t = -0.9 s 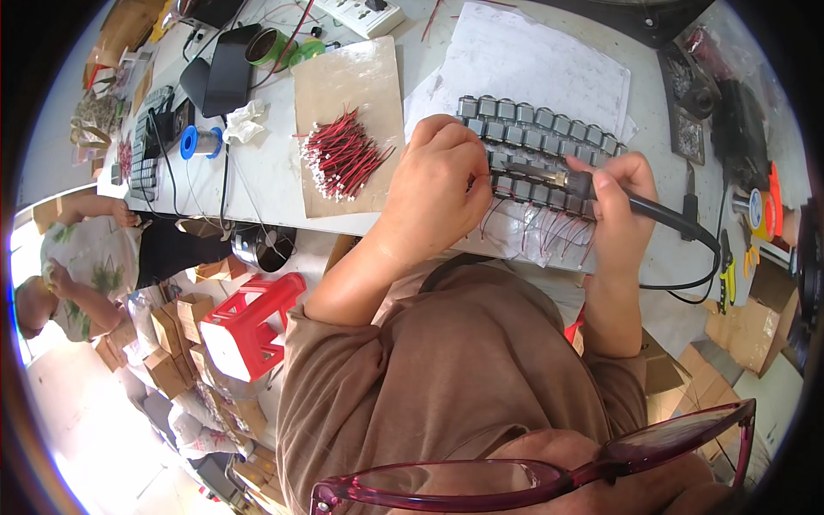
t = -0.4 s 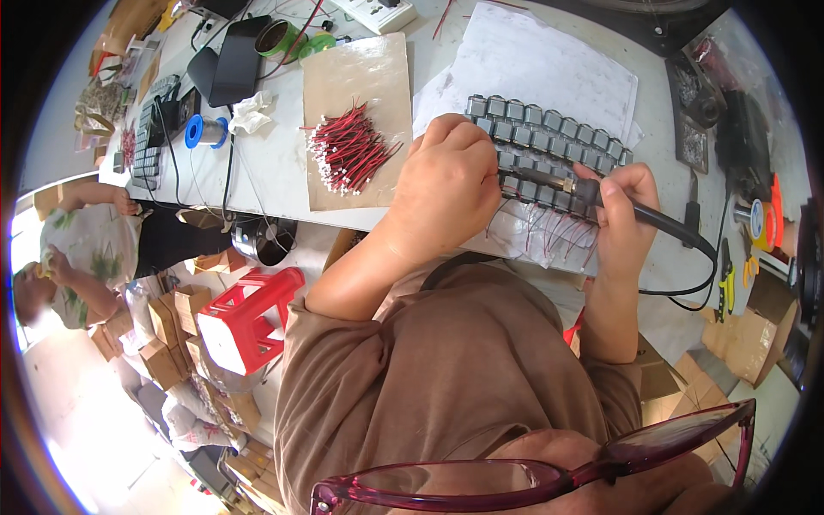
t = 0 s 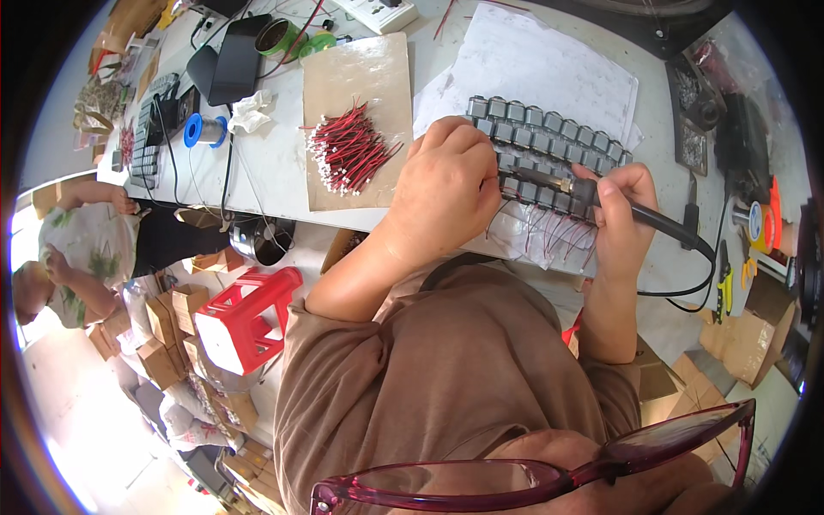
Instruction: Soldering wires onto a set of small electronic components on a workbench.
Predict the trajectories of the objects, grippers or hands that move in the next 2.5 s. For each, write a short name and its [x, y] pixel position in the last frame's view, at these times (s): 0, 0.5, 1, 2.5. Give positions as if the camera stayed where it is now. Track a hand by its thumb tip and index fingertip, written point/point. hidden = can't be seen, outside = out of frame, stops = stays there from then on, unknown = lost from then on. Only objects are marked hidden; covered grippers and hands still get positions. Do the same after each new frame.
black-handled soldering iron: [608, 198] [604, 195] [605, 197] [613, 226]
red and black wire with white connector: hidden hidden [375, 115] [497, 193]
left hand: [486, 180]/[487, 172] [384, 158]/[383, 150] [388, 114]/[387, 109] [512, 187]/[510, 185]
right hand: [603, 180]/[609, 189] [612, 178]/[612, 188] [610, 179]/[613, 189] [614, 211]/[621, 219]

